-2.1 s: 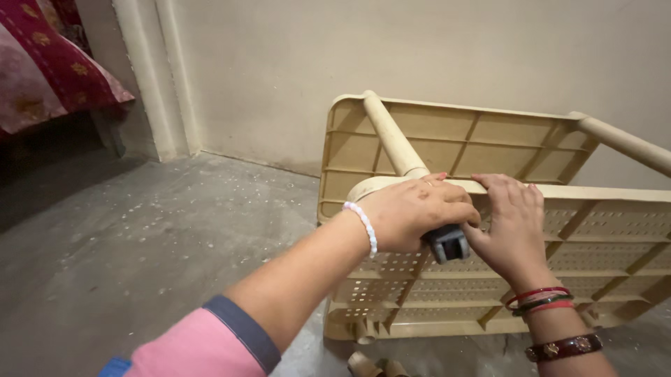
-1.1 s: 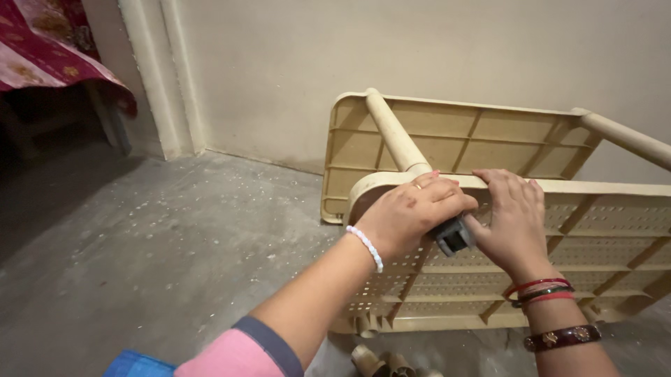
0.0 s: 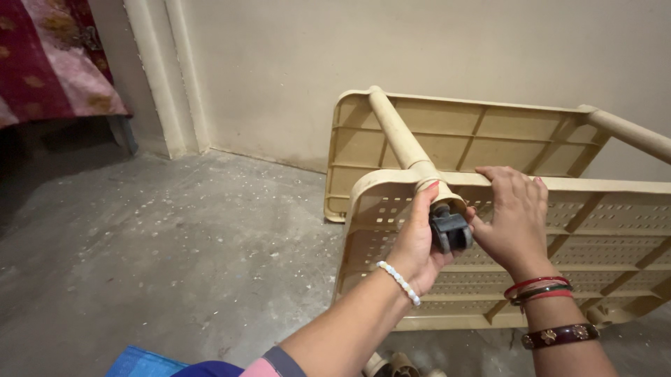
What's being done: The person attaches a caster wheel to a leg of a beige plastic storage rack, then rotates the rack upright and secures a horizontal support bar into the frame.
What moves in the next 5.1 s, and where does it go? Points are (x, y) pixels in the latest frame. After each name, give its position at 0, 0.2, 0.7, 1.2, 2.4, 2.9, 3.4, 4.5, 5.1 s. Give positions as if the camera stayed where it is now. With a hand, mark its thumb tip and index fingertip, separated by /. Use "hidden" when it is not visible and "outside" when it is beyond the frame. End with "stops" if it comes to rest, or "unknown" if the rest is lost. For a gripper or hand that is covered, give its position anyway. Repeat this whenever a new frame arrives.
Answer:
left hand: (430, 184)/(460, 199) (425, 184)/(453, 204) (430, 175)/(458, 188) (423, 177)/(454, 189) (450, 211)/(468, 195) (440, 221)/(473, 207) (448, 213)/(471, 205) (449, 226)/(468, 214) (434, 217)/(472, 208)

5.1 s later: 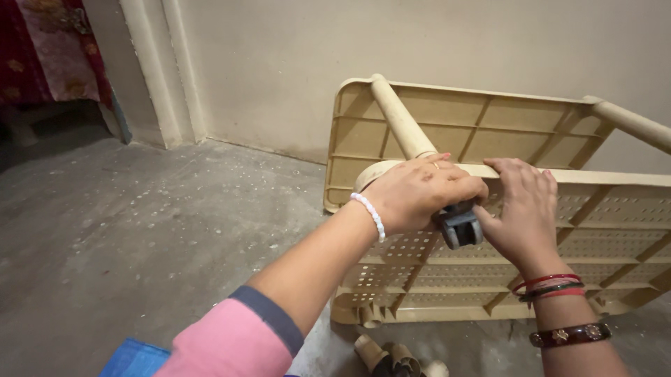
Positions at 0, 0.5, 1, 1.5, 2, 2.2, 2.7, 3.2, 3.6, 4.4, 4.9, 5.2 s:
left hand: (440, 207)/(479, 197) (436, 217)/(473, 198) (447, 183)/(463, 185) (451, 188)/(468, 182) (445, 196)/(472, 200) (452, 191)/(473, 196) (451, 187)/(471, 189) (433, 168)/(442, 146) (421, 161)/(411, 151) (409, 158)/(402, 163) stops
right hand: (477, 206)/(490, 162) (478, 203)/(492, 161) (476, 204)/(489, 161) (478, 207)/(492, 164) (478, 206)/(492, 166) (478, 206)/(491, 165) (477, 205)/(493, 165) (477, 208)/(493, 164) (480, 213)/(494, 170) (456, 172)/(426, 191) (449, 173)/(435, 190) (451, 168)/(429, 189)

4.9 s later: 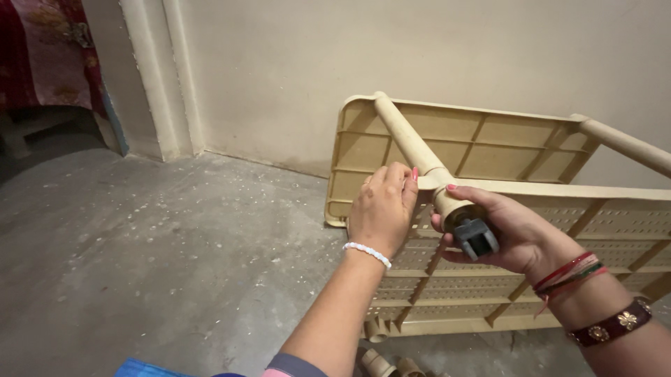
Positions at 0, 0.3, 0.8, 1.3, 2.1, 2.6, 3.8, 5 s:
right hand: (453, 188)/(440, 204) (456, 184)/(434, 204) (456, 189)/(436, 200) (445, 196)/(439, 203) (449, 188)/(437, 198) (456, 184)/(425, 198) (453, 180)/(429, 197) (454, 179)/(424, 204)

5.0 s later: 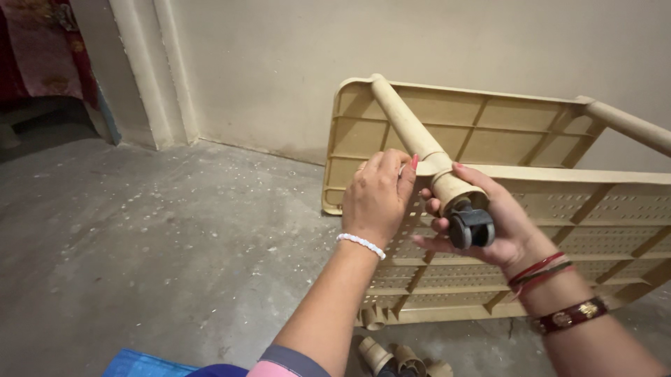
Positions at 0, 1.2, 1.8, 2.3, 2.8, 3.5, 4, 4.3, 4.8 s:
right hand: (457, 164)/(425, 192) (459, 169)/(431, 181) (451, 170)/(432, 181) (444, 173)/(430, 185) (447, 172)/(432, 184) (441, 176)/(426, 187) (447, 171)/(432, 184) (438, 176)/(425, 185) (454, 172)/(424, 185)

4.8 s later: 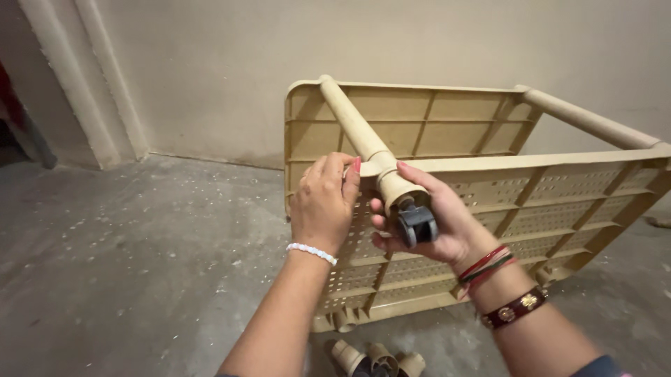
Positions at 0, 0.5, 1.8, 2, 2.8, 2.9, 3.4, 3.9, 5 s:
left hand: (357, 163)/(349, 164) (355, 163)/(348, 164) (400, 209)/(435, 203) (400, 208)/(434, 198) (407, 216)/(432, 204) (407, 216)/(431, 202) (408, 213)/(437, 199) (407, 220)/(434, 192) (412, 200)/(425, 183)
right hand: (405, 168)/(378, 184) (391, 165)/(375, 185) (433, 185)/(437, 157) (433, 187)/(437, 158) (432, 188)/(439, 157) (431, 189)/(438, 155) (434, 189)/(440, 156) (437, 195)/(440, 157) (431, 189)/(442, 157)

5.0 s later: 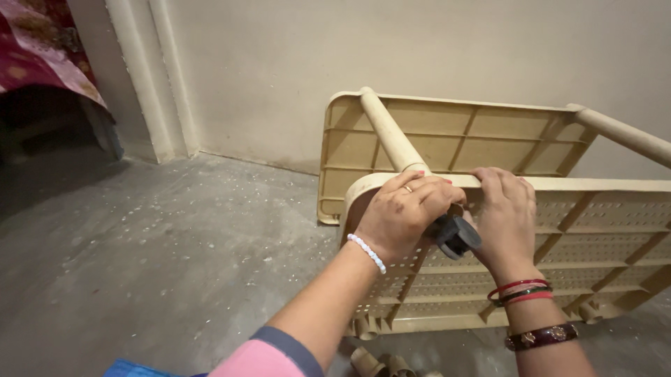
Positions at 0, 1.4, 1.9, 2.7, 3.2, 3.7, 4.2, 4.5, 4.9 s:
left hand: (442, 211)/(458, 195) (444, 218)/(460, 197) (449, 208)/(463, 199) (433, 234)/(475, 225) (435, 226)/(463, 216) (437, 216)/(460, 211) (445, 210)/(461, 203) (441, 209)/(457, 200) (421, 227)/(470, 199)

